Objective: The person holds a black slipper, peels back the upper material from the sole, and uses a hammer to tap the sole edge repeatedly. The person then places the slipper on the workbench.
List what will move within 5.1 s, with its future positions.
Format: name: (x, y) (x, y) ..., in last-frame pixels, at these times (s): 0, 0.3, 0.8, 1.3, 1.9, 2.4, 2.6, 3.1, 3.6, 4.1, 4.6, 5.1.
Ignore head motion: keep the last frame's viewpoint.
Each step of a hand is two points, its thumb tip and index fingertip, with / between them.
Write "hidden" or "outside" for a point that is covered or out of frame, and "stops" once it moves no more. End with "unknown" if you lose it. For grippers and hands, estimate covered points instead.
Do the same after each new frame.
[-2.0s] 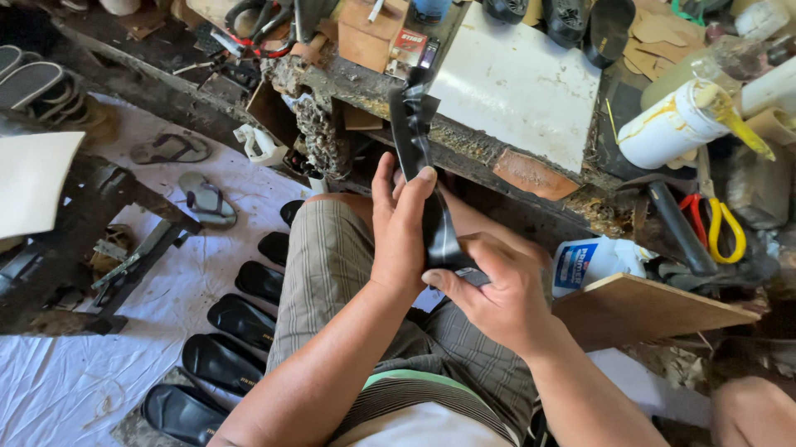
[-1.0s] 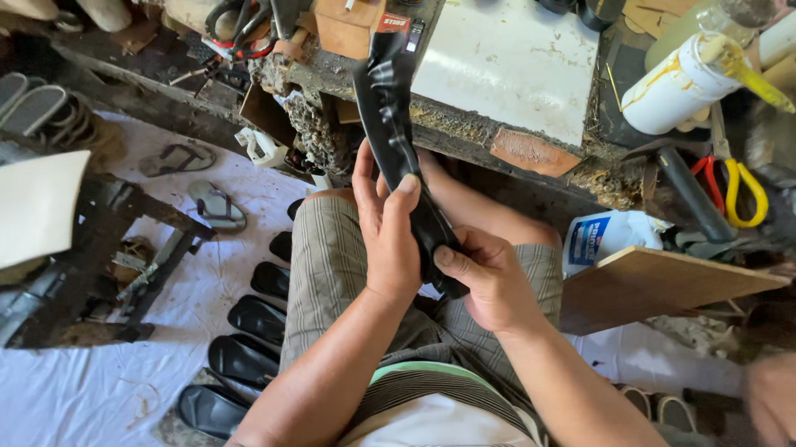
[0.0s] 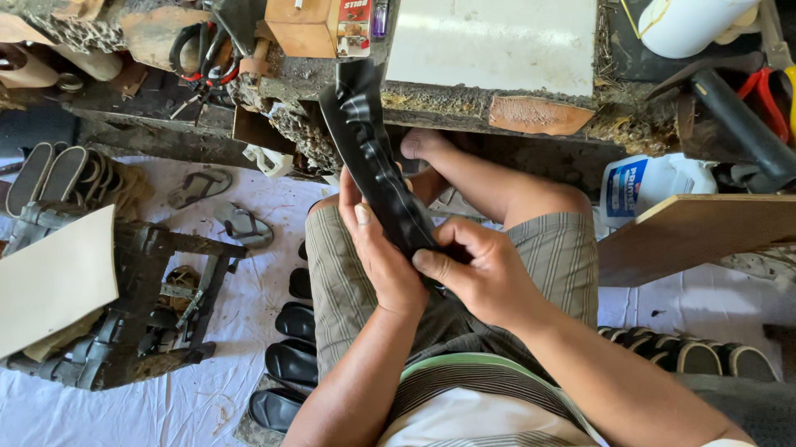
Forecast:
black perforated slipper sole with black covering: (381, 178) (395, 181) (455, 220) (483, 247) (490, 250) (496, 241) (492, 230) (502, 224) (510, 215) (508, 214) (492, 235) (465, 270)
left hand: (357, 205)/(345, 169) (371, 210)/(348, 176) (415, 232)/(423, 186) (448, 217)/(459, 192) (453, 238)/(469, 230) (459, 241)/(474, 238) (456, 240)/(461, 227) (462, 256)/(469, 248) (475, 285)/(472, 288) (477, 273)/(471, 278) (462, 233)/(463, 250) (463, 240)/(467, 228)
right hand: (416, 255)/(430, 253) (415, 251)/(424, 247) (486, 235)/(475, 197) (488, 269)/(493, 212) (487, 276)/(505, 204) (493, 261)/(514, 193) (489, 260)/(511, 198) (503, 248)/(528, 184) (511, 240)/(536, 178) (505, 247)/(534, 184) (495, 258)/(519, 194) (502, 227)/(492, 250)

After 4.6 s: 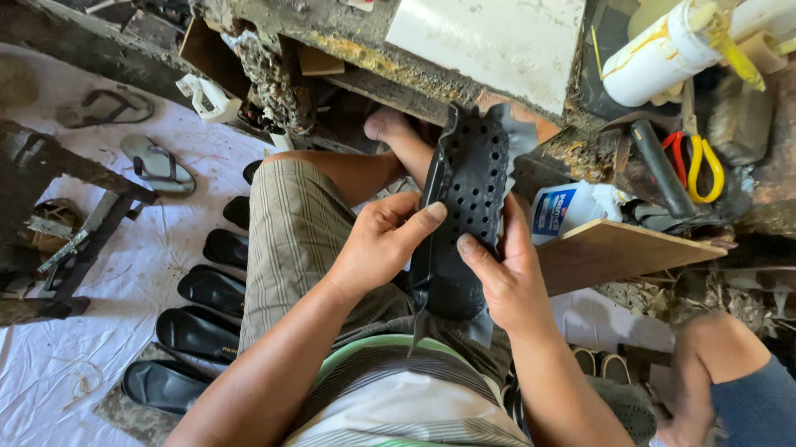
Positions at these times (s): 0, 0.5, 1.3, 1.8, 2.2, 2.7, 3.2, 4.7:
black perforated slipper sole with black covering: (465, 214) (441, 239) (439, 238) (440, 233) (435, 229) (432, 232) (422, 233) (401, 228)
left hand: (438, 206)/(434, 224) (444, 210)/(448, 201) (451, 194)/(445, 203) (444, 192)/(441, 201) (436, 191)/(437, 196) (427, 185)/(428, 195) (417, 176)/(420, 184) (372, 174)/(395, 148)
right hand: (465, 236)/(498, 180) (488, 201)/(472, 222) (477, 196)/(474, 199) (466, 192)/(459, 187) (459, 203)/(450, 207) (462, 215)/(466, 232) (459, 234)/(454, 249) (423, 238)/(433, 229)

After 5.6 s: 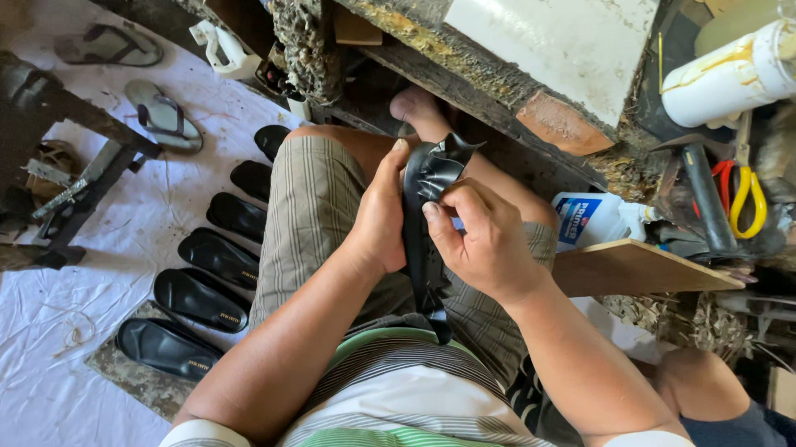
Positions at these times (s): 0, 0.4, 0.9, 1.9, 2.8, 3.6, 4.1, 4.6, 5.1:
black perforated slipper sole with black covering: (427, 221) (418, 222) (423, 226) (379, 272) (400, 236) (412, 233) (413, 239) (423, 233) (414, 234)
left hand: (414, 142)/(437, 173) (396, 178)/(414, 186) (400, 190)/(419, 193) (357, 212)/(415, 253) (392, 189)/(428, 201) (406, 187)/(432, 184) (408, 185)/(442, 196) (414, 195)/(434, 181) (406, 191)/(428, 182)
right hand: (431, 204)/(442, 209) (418, 219)/(424, 224) (427, 223)/(435, 233) (384, 276)/(390, 265) (412, 249)/(405, 240) (420, 252)/(425, 233) (422, 262)/(425, 256) (424, 260)/(423, 251) (419, 269)/(418, 249)

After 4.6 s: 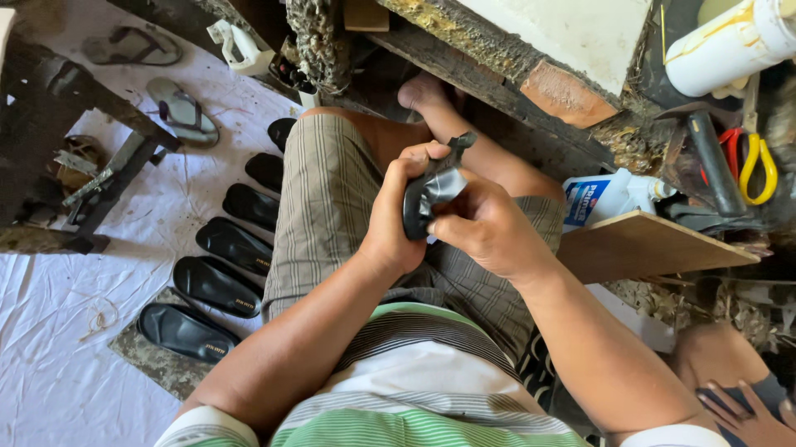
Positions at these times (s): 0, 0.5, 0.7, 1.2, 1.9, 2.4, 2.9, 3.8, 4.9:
black perforated slipper sole with black covering: (430, 192) (422, 191) (426, 192) (434, 191) (444, 176) (436, 166) (445, 177) (467, 155) (463, 145)
left hand: (421, 157)/(441, 145) (414, 154)/(435, 147) (420, 157)/(440, 148) (426, 164)/(444, 148) (439, 166)/(444, 119) (414, 143)/(459, 168) (427, 160)/(449, 181) (444, 139)/(470, 163) (443, 141)/(464, 162)
right hand: (432, 217)/(431, 207) (427, 217)/(426, 198) (431, 212)/(431, 209) (424, 223)/(434, 210) (452, 234)/(455, 215) (448, 236)/(439, 226) (451, 242)/(446, 228) (460, 245)/(462, 222) (456, 239)/(463, 217)

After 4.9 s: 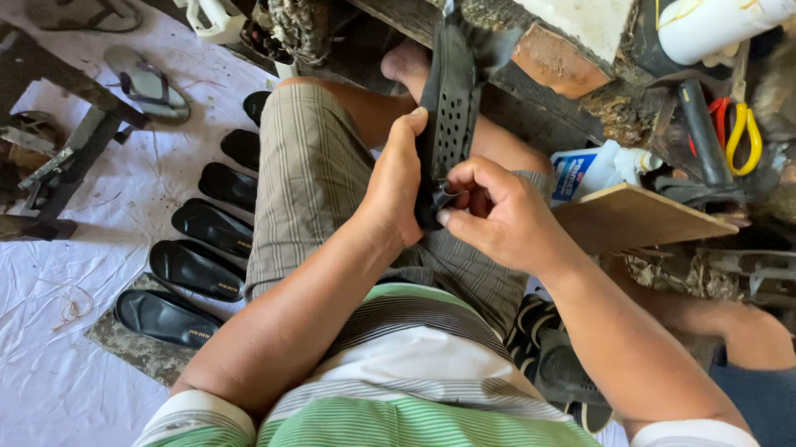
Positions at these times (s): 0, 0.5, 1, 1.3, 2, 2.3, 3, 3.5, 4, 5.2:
black perforated slipper sole with black covering: (450, 122) (444, 116) (444, 118) (447, 115) (442, 106) (443, 96) (453, 93) (457, 101) (490, 115) (490, 197)
left hand: (429, 118)/(451, 140) (425, 115)/(444, 129) (421, 107)/(459, 126) (419, 108)/(457, 121) (404, 102)/(458, 118) (411, 112)/(454, 113) (419, 115)/(452, 109) (429, 114)/(466, 107) (433, 118)/(470, 125) (492, 213)/(484, 175)
right hand: (444, 222)/(451, 198) (453, 203)/(466, 204) (451, 212)/(459, 202) (452, 204)/(459, 203) (445, 204)/(456, 200) (453, 197)/(464, 207) (450, 197)/(456, 192) (459, 194)/(471, 187) (513, 165)/(507, 130) (494, 204)/(506, 181)

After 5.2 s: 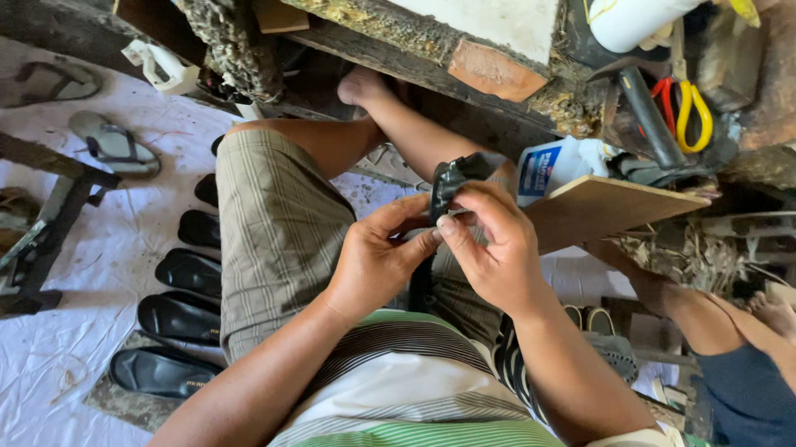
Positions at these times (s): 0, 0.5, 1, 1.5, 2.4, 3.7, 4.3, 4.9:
black perforated slipper sole with black covering: (442, 211) (421, 219) (427, 221) (418, 222) (415, 225) (372, 251) (405, 226) (412, 218)
left hand: (446, 227)/(435, 190) (403, 165)/(426, 151) (401, 166)/(440, 162) (401, 165)/(433, 164) (396, 170)/(433, 169) (354, 199)/(410, 234) (391, 187)/(440, 210) (405, 171)/(432, 169)
right hand: (445, 219)/(453, 194) (422, 223)/(430, 211) (427, 227)/(434, 218) (422, 225)/(432, 231) (421, 226)/(428, 224) (376, 273)/(377, 234) (410, 247)/(410, 237) (413, 253)/(424, 221)

